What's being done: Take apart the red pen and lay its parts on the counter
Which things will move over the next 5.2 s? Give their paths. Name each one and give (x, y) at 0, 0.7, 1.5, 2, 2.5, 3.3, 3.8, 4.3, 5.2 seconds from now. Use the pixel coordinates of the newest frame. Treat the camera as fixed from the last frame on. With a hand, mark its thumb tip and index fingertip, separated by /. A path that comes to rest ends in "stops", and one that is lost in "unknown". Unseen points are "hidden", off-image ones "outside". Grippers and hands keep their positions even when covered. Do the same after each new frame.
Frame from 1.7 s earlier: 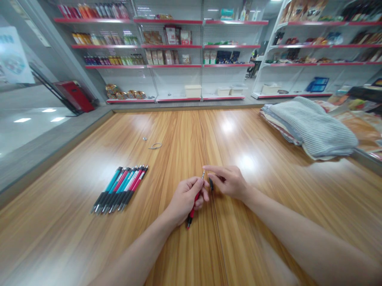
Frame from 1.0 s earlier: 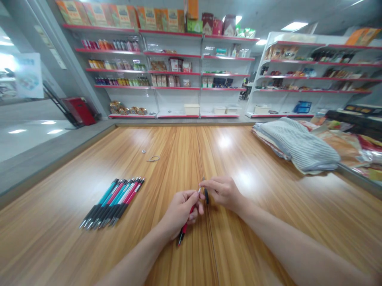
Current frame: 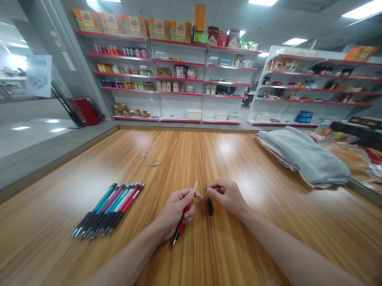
right hand: (210, 189)/(209, 191) (207, 196)/(210, 202) (206, 203)/(204, 195) (214, 190)/(216, 190) (218, 190)/(218, 191) (216, 190)/(212, 190) (214, 192)/(210, 194) stops

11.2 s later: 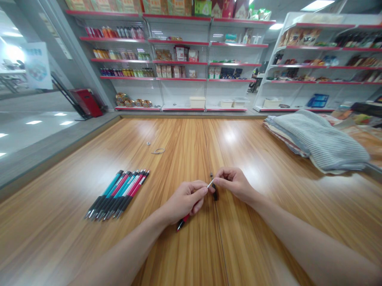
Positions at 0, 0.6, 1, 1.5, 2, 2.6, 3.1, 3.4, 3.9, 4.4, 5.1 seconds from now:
red pen barrel: (189, 214) (189, 213) (188, 213) (185, 227) (185, 233) (186, 223) stops
white ink refill: (211, 184) (214, 178) (215, 177) (218, 188) (219, 225) (230, 238) (231, 239) (223, 254) (224, 254) (223, 249) (223, 249)
left hand: (207, 188)/(213, 195) (206, 187)/(213, 196) (207, 187)/(212, 199) (208, 198)/(212, 210) (209, 203)/(207, 223) (208, 196)/(206, 214) (205, 195)/(205, 213) stops
right hand: (214, 180)/(217, 183) (222, 168)/(224, 174) (226, 164)/(229, 171) (234, 177)/(234, 183) (220, 192)/(224, 198) (223, 207)/(226, 210) (230, 219)/(226, 224) (225, 229)/(220, 235) (224, 228)/(219, 234) (224, 200)/(219, 200) (223, 197)/(214, 200)

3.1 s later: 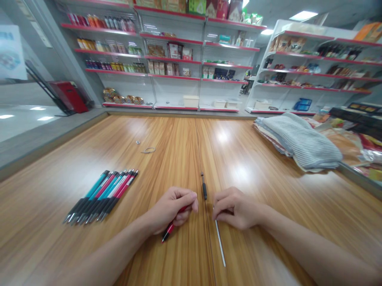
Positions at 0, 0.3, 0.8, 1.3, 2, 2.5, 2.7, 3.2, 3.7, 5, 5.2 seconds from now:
white ink refill: (219, 237) (211, 251) (211, 252) (211, 247) stops
black pen grip: (205, 191) (205, 191) (205, 191) (205, 191) (206, 196) (205, 199) stops
right hand: (219, 218)/(215, 222) (214, 228)/(209, 233) (213, 226)/(208, 232) (214, 198)/(209, 199) (213, 196)/(204, 199) (213, 200)/(204, 204) (212, 201)/(204, 204) (212, 202)/(204, 203) (213, 189)/(206, 188) (214, 187)/(204, 184) (213, 188)/(203, 183)

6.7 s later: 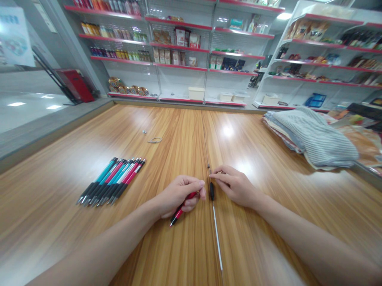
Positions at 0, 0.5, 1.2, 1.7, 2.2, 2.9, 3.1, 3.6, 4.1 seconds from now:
red pen barrel: (182, 207) (182, 207) (182, 207) (182, 207) (182, 207) (184, 204) (189, 188) (195, 185) (214, 179)

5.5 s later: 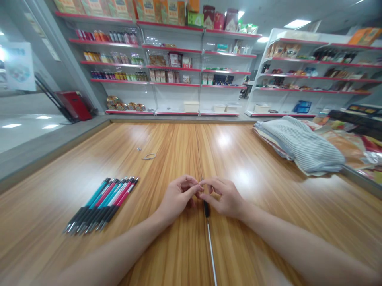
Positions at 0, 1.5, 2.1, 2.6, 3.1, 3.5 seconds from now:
left hand: (202, 186)/(199, 187) (191, 192)/(202, 184) (193, 192)/(204, 185) (192, 191)/(204, 186) (191, 191)/(203, 187) (190, 193)/(203, 189)
right hand: (205, 196)/(201, 187) (208, 188)/(208, 187) (208, 188)/(208, 187) (208, 188)/(207, 187) (208, 192)/(208, 190) (212, 191)/(209, 190)

